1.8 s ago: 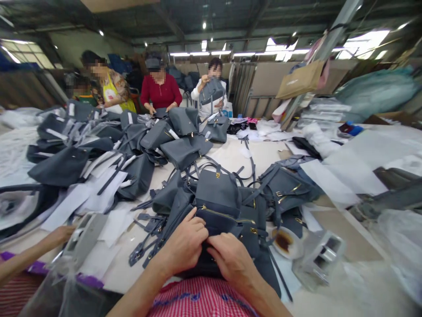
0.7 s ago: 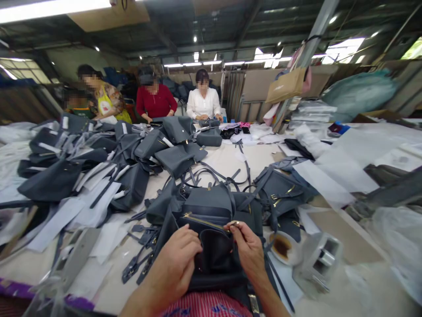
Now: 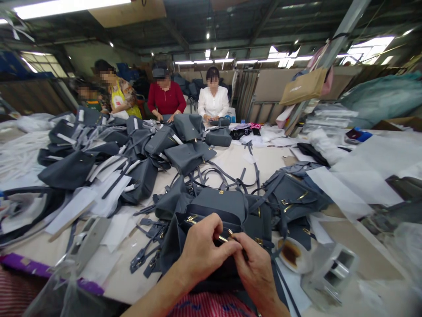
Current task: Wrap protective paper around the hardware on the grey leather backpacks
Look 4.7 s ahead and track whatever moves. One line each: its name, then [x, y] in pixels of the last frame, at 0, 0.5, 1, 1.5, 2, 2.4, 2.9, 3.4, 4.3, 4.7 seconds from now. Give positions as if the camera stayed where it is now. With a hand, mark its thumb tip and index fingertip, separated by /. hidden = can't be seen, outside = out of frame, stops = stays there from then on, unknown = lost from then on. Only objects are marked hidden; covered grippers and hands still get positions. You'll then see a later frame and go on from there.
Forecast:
grey leather backpack with gold buckle: [214, 245] [213, 246] [214, 246] [214, 246] [215, 244] [214, 244] [215, 241] [217, 243] [208, 241] [206, 235]
left hand: [232, 241]/[219, 241] [227, 233]/[222, 242] [227, 234]/[220, 244] [223, 229]/[222, 242] [227, 233]/[235, 238] [223, 234]/[224, 243] [220, 233]/[219, 239] [235, 241]/[238, 245] [134, 238]/[143, 226] [151, 242]/[156, 227]
right hand: [234, 241]/[228, 248] [230, 243]/[229, 255] [229, 242]/[229, 253] [230, 238]/[234, 254] [234, 239]/[235, 254] [232, 242]/[231, 253] [227, 237]/[227, 247] [230, 237]/[230, 250] [249, 220]/[244, 227] [235, 192]/[237, 188]

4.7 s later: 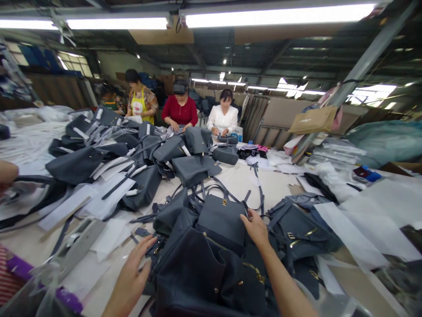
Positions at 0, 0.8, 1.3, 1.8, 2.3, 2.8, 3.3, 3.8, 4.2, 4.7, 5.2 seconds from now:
grey leather backpack with gold buckle: [206, 260] [208, 271] [210, 273] [213, 271] [214, 272] [214, 275] stops
left hand: [151, 258]/[157, 242] [217, 276]/[215, 279] [216, 299]/[213, 300] [231, 288]/[210, 269] [222, 288]/[210, 274] [229, 295]/[213, 280] [224, 291]/[214, 281] [227, 290]/[216, 284] [222, 285]/[215, 284] [222, 284]/[215, 289] [212, 282]/[213, 290]
right hand: [242, 216]/[244, 212] [250, 290]/[242, 281] [238, 277]/[225, 273] [233, 281]/[229, 267] [233, 283]/[226, 265] [233, 289]/[227, 270] [235, 288]/[226, 271] [236, 289]/[228, 271] [235, 286]/[226, 274] [234, 288]/[228, 275] [232, 282]/[230, 270]

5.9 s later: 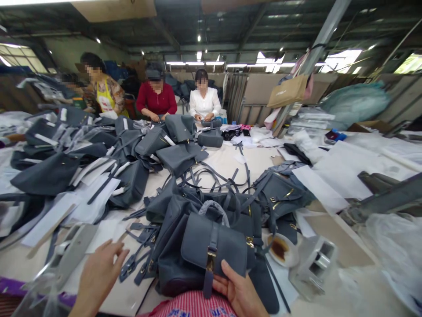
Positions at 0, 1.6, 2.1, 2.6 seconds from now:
grey leather backpack with gold buckle: [204, 248] [197, 239] [192, 247] [188, 255]
left hand: [125, 251]/[127, 249] [222, 245]/[221, 238] [131, 264]/[131, 259] [114, 253]/[122, 249]

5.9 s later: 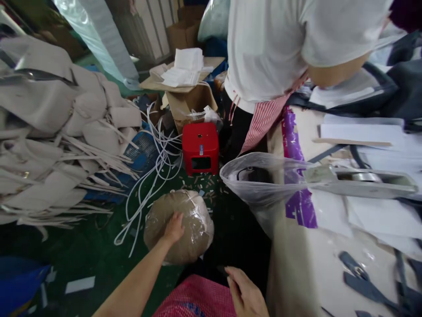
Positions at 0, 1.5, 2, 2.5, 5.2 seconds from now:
right hand: [230, 281]/[222, 274] [226, 204]/[226, 201] [225, 205]/[227, 202] [221, 212]/[221, 210] unknown

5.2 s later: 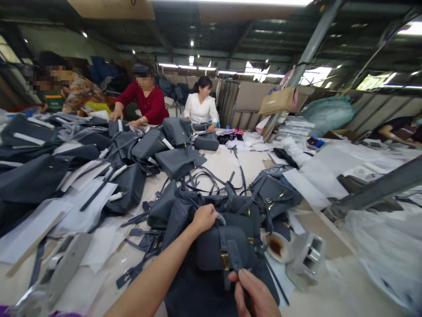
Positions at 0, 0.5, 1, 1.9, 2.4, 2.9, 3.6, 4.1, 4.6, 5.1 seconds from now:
grey leather backpack with gold buckle: [214, 257] [209, 255] [209, 252] [213, 251] [212, 249] [214, 244] [214, 247] [216, 250] stops
left hand: [216, 212]/[216, 214] [209, 210]/[212, 217] [211, 212]/[211, 215] [205, 203]/[205, 207] [203, 201]/[205, 203] [206, 198]/[207, 202] [221, 227]/[224, 228] [228, 239]/[224, 229] [223, 240]/[223, 229] [230, 239]/[228, 236]
right hand: [237, 268]/[228, 280] [221, 245]/[218, 256] [214, 222]/[215, 239] [219, 215]/[212, 217] [211, 218]/[209, 214] [212, 213]/[213, 219] [226, 237]/[228, 244] [228, 236]/[227, 225] [232, 237]/[234, 233] [232, 242]/[234, 242]

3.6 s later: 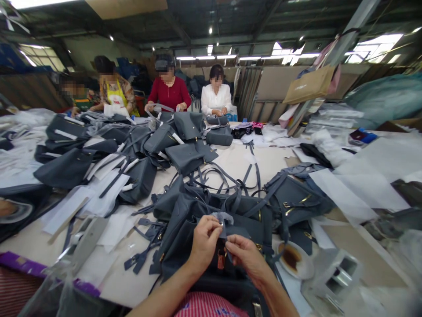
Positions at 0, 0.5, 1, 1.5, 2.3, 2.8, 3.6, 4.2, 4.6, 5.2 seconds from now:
grey leather backpack with gold buckle: [210, 251] [212, 254] [214, 254] [215, 253] [214, 255] [215, 256] [219, 258] [214, 254] [216, 253] [217, 248]
left hand: [220, 230]/[222, 232] [226, 244]/[223, 232] [221, 244]/[222, 233] [229, 244]/[227, 241] [227, 250]/[226, 244] [225, 248]/[227, 251] [231, 229]/[230, 238] [221, 232]/[218, 239] stops
right hand: [224, 242]/[226, 249] [226, 241]/[228, 228] [231, 243]/[234, 239] [231, 248]/[234, 247] [230, 246]/[233, 239] [229, 252]/[234, 257] [224, 289]/[234, 291] [290, 286]/[289, 271] [289, 267]/[287, 257] [286, 294]/[280, 280]

